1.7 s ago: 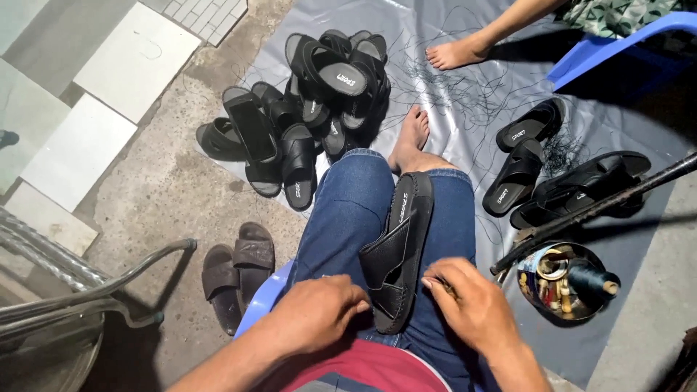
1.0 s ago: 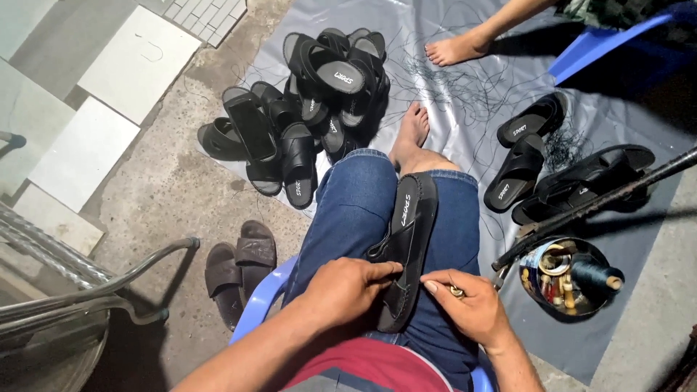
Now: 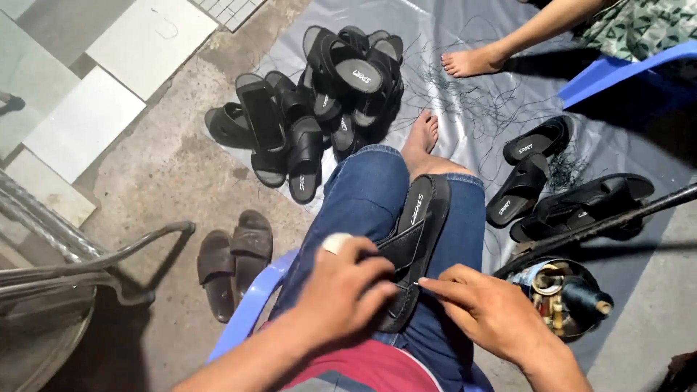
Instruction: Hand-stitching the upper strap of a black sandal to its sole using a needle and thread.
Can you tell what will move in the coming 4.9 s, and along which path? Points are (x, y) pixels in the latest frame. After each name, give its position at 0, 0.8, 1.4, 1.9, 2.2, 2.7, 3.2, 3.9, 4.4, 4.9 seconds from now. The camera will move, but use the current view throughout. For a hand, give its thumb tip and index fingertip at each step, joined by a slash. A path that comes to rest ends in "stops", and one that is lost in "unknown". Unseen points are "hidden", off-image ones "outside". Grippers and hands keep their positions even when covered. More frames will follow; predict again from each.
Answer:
wooden-handled stitching awl: (431, 287) (430, 284) (428, 284) (425, 283) (423, 281) (424, 283) (487, 295) (435, 295) (634, 268) (454, 280)
dark stitching thread: (401, 286) hidden hidden (366, 265) (399, 270) (404, 276) (403, 282) (391, 282) (427, 277) (424, 273)
left hand: (394, 288)/(391, 272) (408, 293)/(410, 284) (411, 291)/(415, 284) (400, 296)/(393, 293) (379, 289)/(381, 291) (398, 278)/(399, 270) (393, 270)/(394, 270) (377, 305)/(380, 283) (367, 279)/(366, 281) (380, 333)/(387, 353)
right hand: (447, 304)/(419, 282) (445, 295)/(420, 276) (437, 295)/(423, 277) (428, 296)/(418, 278) (430, 297)/(415, 278) (424, 297)/(416, 277) (457, 301)/(458, 261) (414, 295)/(400, 283) (683, 231)/(680, 226) (435, 274)/(435, 272)

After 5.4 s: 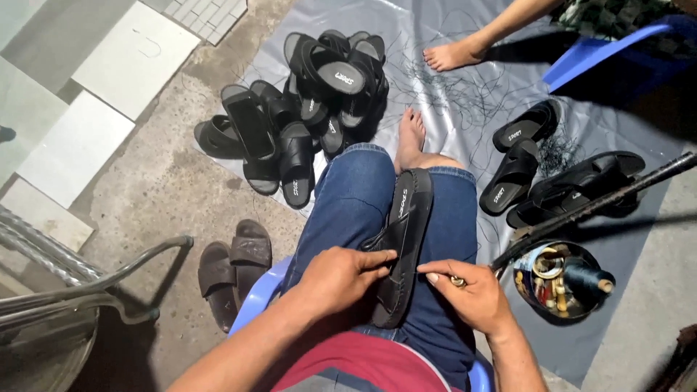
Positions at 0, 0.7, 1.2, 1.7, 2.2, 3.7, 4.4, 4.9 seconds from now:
wooden-handled stitching awl: (454, 280) (486, 265) (425, 272) (425, 272) (419, 271) (421, 274) (470, 280) (459, 295)
dark stitching thread: (399, 278) hidden hidden hidden hidden (398, 270) (397, 280) (401, 292)
left hand: (385, 272)/(395, 254) (186, 188)/(189, 189) (398, 278)/(383, 268) (400, 279)/(400, 272) (406, 280)/(406, 284) (389, 268)/(386, 256) (392, 275)/(390, 266) (386, 295)/(386, 281)
right hand: (431, 277)/(421, 271) (483, 262)/(460, 243) (434, 281)/(410, 269) (437, 276)/(410, 264) (421, 279)/(425, 280) (420, 280)/(409, 267) (439, 287)/(440, 261) (435, 292)/(435, 302)

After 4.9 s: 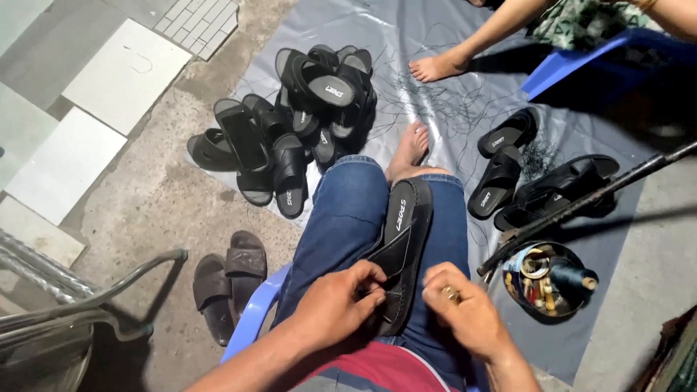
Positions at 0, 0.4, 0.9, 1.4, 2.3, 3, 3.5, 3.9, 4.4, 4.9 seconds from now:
black cross-strap sandal: (400, 255) (396, 250) (393, 246) (401, 251) (410, 242) (405, 252) (407, 249) (410, 248) stops
wooden-handled stitching awl: (450, 294) (407, 285) (577, 258) (440, 272) (442, 289) (428, 272) (423, 273) stops
dark stitching thread: (395, 293) (382, 279) (381, 278) hidden hidden hidden hidden hidden hidden hidden
left hand: (380, 296)/(381, 283) (385, 285)/(375, 276) (363, 280)/(355, 287) (377, 327)/(389, 343) (410, 301)/(414, 260) (390, 286)/(389, 263) (401, 279)/(400, 269) (405, 280)/(404, 273) stops
right hand: (427, 291)/(428, 302) (391, 285)/(386, 279) (554, 253)/(555, 216) (422, 269)/(425, 271) (415, 291)/(424, 304) (441, 285)/(415, 269) (440, 280)/(411, 268) (442, 280)/(413, 267) (431, 284)/(419, 270) (430, 276)/(413, 266)

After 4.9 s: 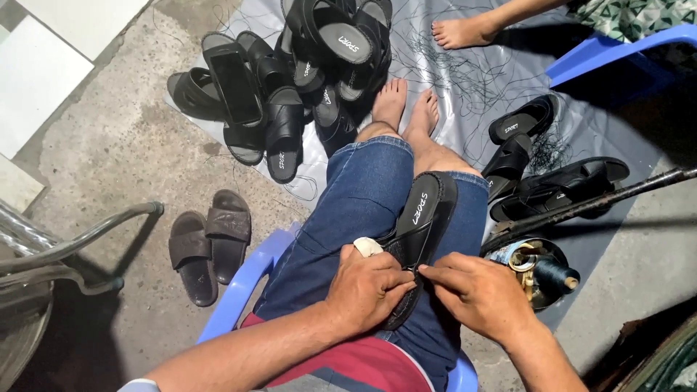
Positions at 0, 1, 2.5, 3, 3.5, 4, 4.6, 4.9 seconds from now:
black cross-strap sandal: (418, 243) (420, 252) (417, 254) (413, 257) (406, 264) (419, 257) (416, 260) (433, 276)
wooden-handled stitching awl: (429, 274) (434, 279) (483, 286) (484, 289) (454, 311) (484, 253) (454, 281) (456, 276)
dark stitching thread: hidden (408, 275) (416, 282) (398, 291) (391, 302) (396, 291) stops
left hand: (414, 284)/(413, 279) (396, 271)/(394, 260) (410, 286)/(403, 267) (383, 294)/(384, 272) (371, 304)/(377, 280) (386, 250)/(381, 256) (381, 308)/(368, 304) (409, 303)/(413, 264)
right hand: (438, 282)/(420, 269) (438, 283)/(424, 273) (456, 273)/(452, 273) (462, 283)/(457, 270) (429, 302)/(429, 317) (461, 247)/(458, 240) (435, 273)/(435, 271) (438, 269)/(432, 261)

